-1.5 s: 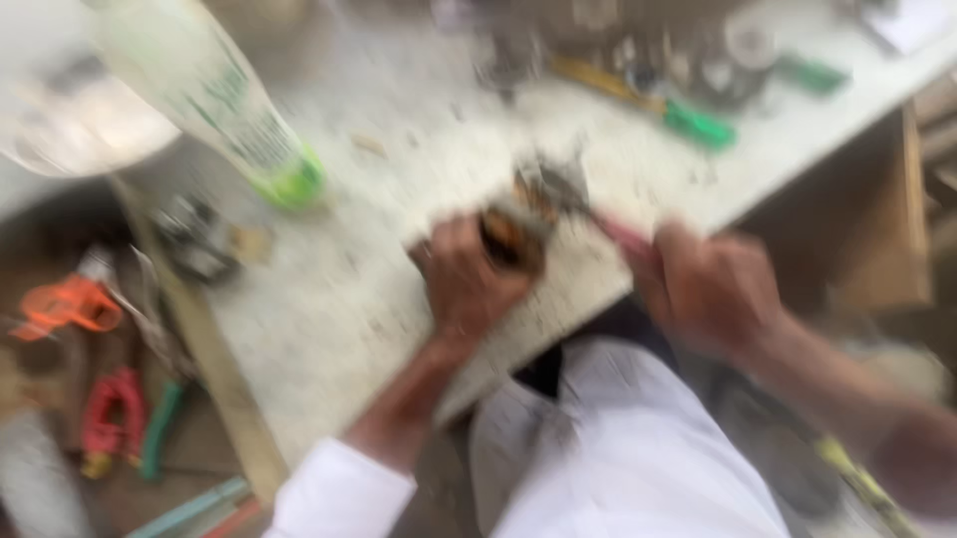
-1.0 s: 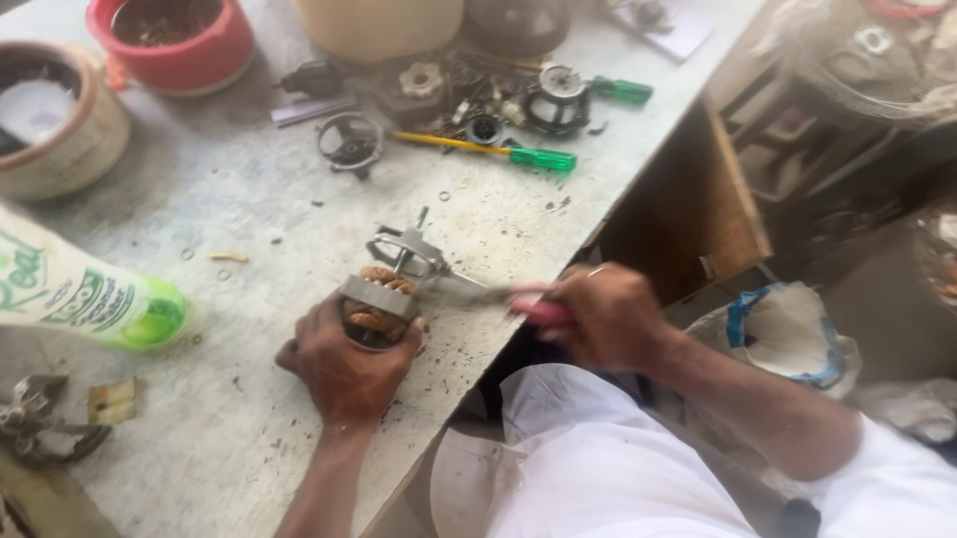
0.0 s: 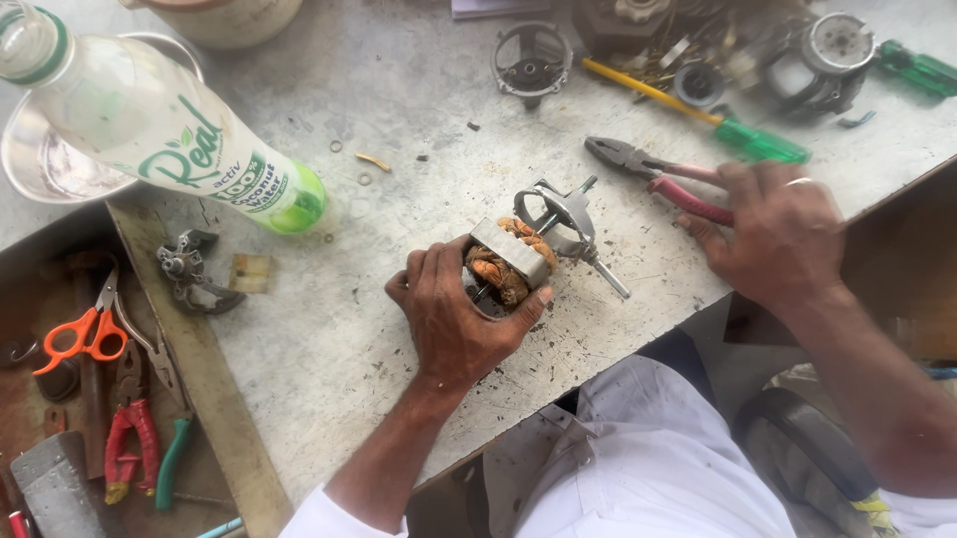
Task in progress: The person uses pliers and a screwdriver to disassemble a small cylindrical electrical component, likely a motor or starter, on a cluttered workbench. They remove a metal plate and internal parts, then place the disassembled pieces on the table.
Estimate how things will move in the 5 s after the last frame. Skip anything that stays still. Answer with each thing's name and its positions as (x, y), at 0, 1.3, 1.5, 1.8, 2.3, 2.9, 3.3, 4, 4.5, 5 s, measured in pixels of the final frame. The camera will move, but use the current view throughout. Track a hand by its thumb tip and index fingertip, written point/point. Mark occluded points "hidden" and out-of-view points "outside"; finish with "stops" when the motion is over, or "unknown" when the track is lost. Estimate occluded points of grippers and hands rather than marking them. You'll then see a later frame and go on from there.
small motor with copper windings and metal end bracket: (513, 254) (510, 249) (510, 247) (506, 236) (493, 236) (498, 242) (498, 236) (510, 230) (508, 225) (519, 224)
pliers with red and pink handles: (667, 178) (635, 169) (635, 169) (635, 169) (635, 169) (657, 177) (545, 346) outside (506, 425) (532, 373)
left hand: (544, 296)/(473, 246) (552, 307)/(474, 218) (546, 299)/(477, 217) (529, 281)/(462, 209) (527, 282)/(451, 227) (530, 290)/(454, 226) (533, 280)/(456, 235) (547, 273)/(464, 219) (548, 261)/(467, 214) (558, 267)/(482, 216)
right hand: (686, 224)/(729, 170) (591, 234)/(598, 223) (569, 197)/(578, 189) (533, 145)/(550, 148) (603, 137)/(618, 121) (685, 215)/(714, 171) (610, 345)/(601, 289) outside/(534, 493) (582, 417)/(601, 360) (595, 382)/(632, 339)

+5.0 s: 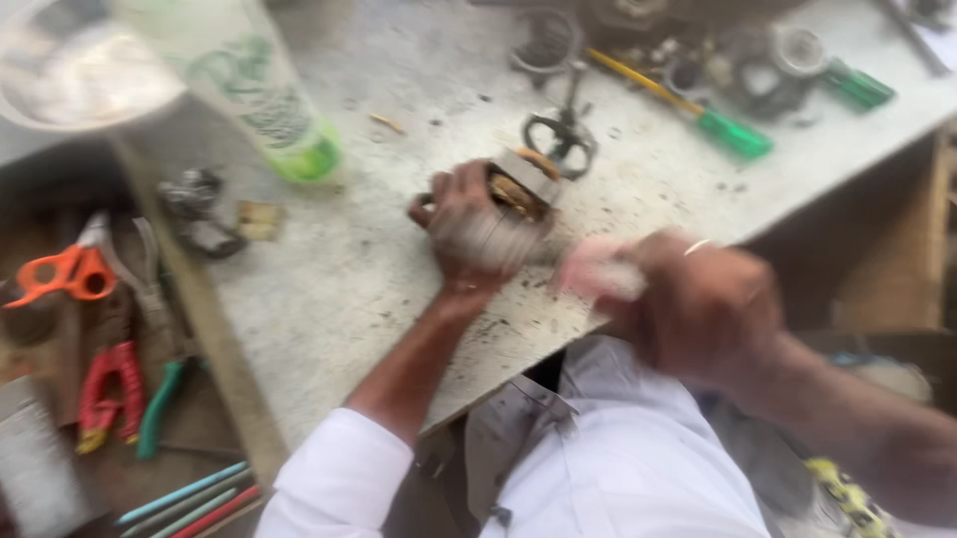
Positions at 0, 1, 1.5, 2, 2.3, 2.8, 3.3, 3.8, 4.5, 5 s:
small motor with copper windings and metal end bracket: (528, 178) (521, 184) (517, 184) (521, 187) (520, 186) (514, 182) (524, 165) (526, 195) stops
pliers with red and pink handles: (568, 262) (642, 252) (689, 174) (677, 152) (690, 154) (690, 154) (690, 154) (690, 154) (691, 143) (631, 235)
left hand: (561, 219)/(493, 170) (546, 223)/(489, 168) (541, 223)/(493, 158) (541, 223)/(498, 158) (544, 223)/(497, 157) (546, 226)/(489, 161) (540, 212)/(495, 133) (567, 230)/(496, 181) (574, 235)/(501, 175) (560, 232)/(496, 186)
right hand: (607, 296)/(637, 263) (669, 291)/(681, 254) (707, 216)/(740, 171) (690, 191)/(712, 163) (676, 196)/(695, 161) (585, 213)/(594, 92) (577, 178)/(584, 114) (567, 163)/(566, 137) (696, 176)/(723, 139) (652, 304)/(626, 231)

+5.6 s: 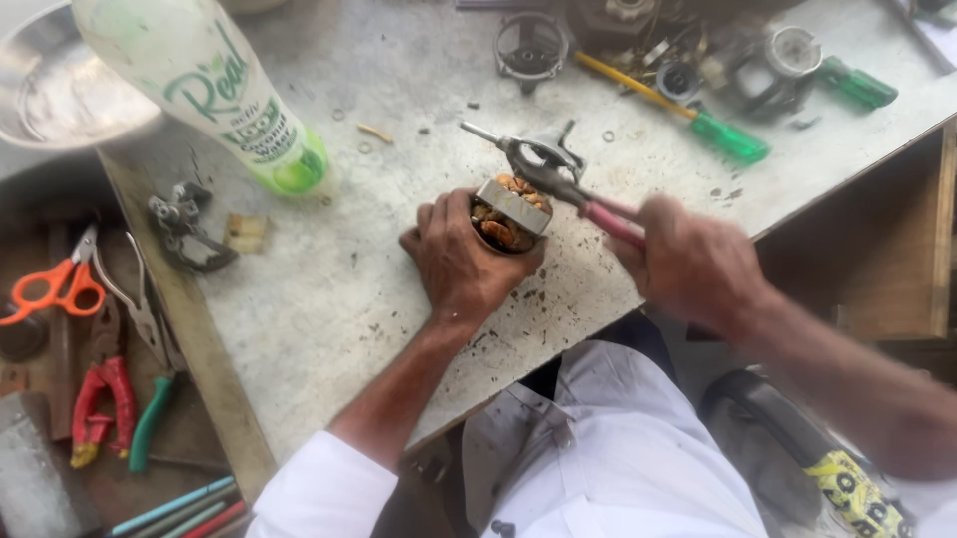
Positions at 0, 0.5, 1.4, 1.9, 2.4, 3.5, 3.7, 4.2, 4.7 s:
pliers with red and pink handles: (595, 208) (596, 224) (605, 248) (564, 349) (628, 199) (713, 217) (707, 189) (702, 160) (702, 160)
left hand: (539, 244)/(477, 203) (548, 238)/(480, 189) (542, 242)/(480, 195) (540, 237)/(478, 189) (545, 241)/(482, 192) (547, 230)/(482, 183) (540, 232)/(474, 194) (536, 218)/(469, 168) (522, 216)/(480, 178)
right hand: (604, 252)/(645, 240) (607, 259)/(648, 241) (581, 270)/(603, 247) (542, 357)/(587, 303) (590, 311)/(622, 292) (708, 252)/(747, 216) (707, 219)/(743, 195) (599, 226)/(630, 151) (581, 153)/(589, 105)

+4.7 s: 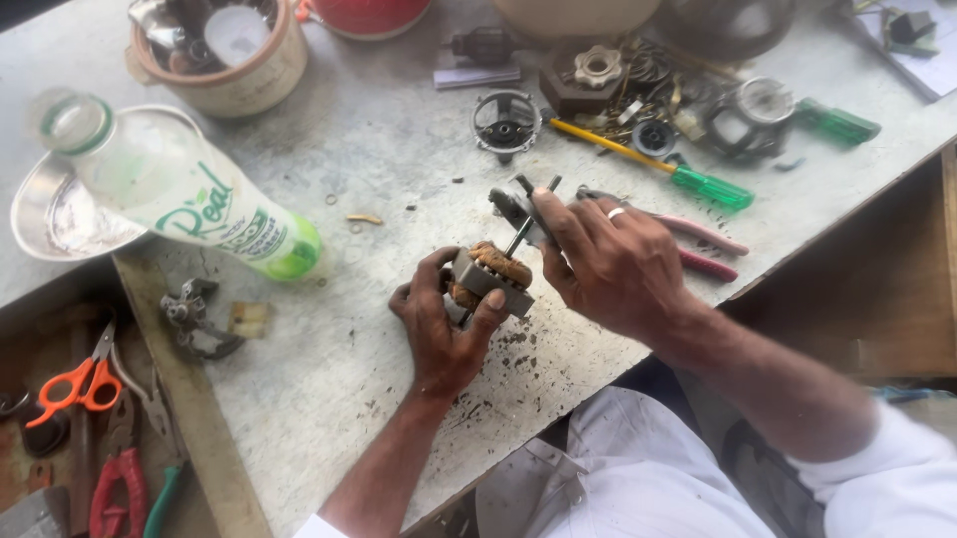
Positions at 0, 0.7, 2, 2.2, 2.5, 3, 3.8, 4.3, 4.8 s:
small motor with copper windings and metal end bracket: (492, 279) (496, 263) (454, 258) (450, 260) (464, 267) stops
pliers with red and pink handles: (665, 235) hidden hidden hidden hidden (645, 234) (574, 287) (504, 356) (538, 277)
left hand: (497, 296)/(459, 257) (525, 296)/(464, 267) (441, 255)/(418, 231) (492, 282)/(418, 238) (504, 290)/(432, 248) (509, 294)/(436, 247) (502, 291)/(432, 261) stops
right hand: (546, 235)/(545, 195) (497, 200)/(533, 201) (444, 220)/(455, 193) (443, 219)/(453, 194) (453, 231)/(455, 193) (659, 278)/(679, 212) (634, 311)/(585, 285) (530, 361)/(535, 320) (578, 302)/(591, 319)

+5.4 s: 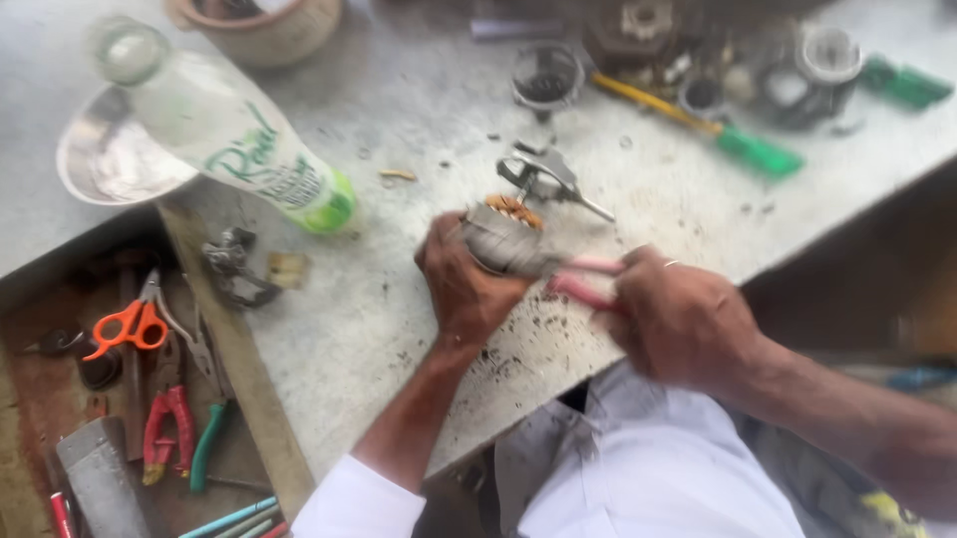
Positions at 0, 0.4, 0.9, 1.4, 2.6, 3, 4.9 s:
small motor with copper windings and metal end bracket: (505, 229) (509, 227) (505, 223) (502, 227) (511, 220) (527, 219) hidden
pliers with red and pink handles: (565, 272) (572, 259) (533, 361) (607, 205) (613, 187) (616, 209) hidden
left hand: (551, 254)/(480, 222) (536, 251)/(480, 215) (532, 248)/(476, 216) (536, 248)/(478, 216) (545, 246)/(492, 215) (548, 241)/(496, 208) unknown
right hand: (603, 303)/(635, 295) (611, 294)/(648, 287) (591, 388)/(603, 357) (629, 226)/(626, 197) (611, 249)/(651, 242) (626, 259)/(663, 248) outside

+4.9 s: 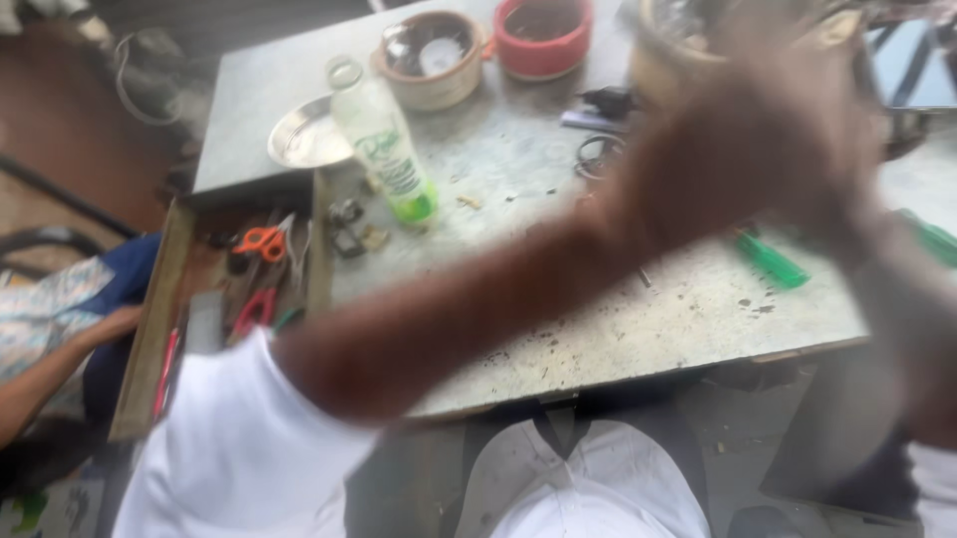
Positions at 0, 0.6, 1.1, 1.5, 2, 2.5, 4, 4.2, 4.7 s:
pliers with red and pink handles: hidden (737, 244) (733, 252) (753, 272) (618, 245) (600, 264) (539, 346) (659, 235) (626, 290)
right hand: (736, 117)/(770, 117) (771, 290)/(779, 304) (764, 293)/(770, 291) (765, 300)/(753, 264) (625, 278)/(655, 277) (616, 295)/(643, 296) (590, 347)/(628, 344) (637, 313)/(674, 319) (652, 327)/(682, 343)

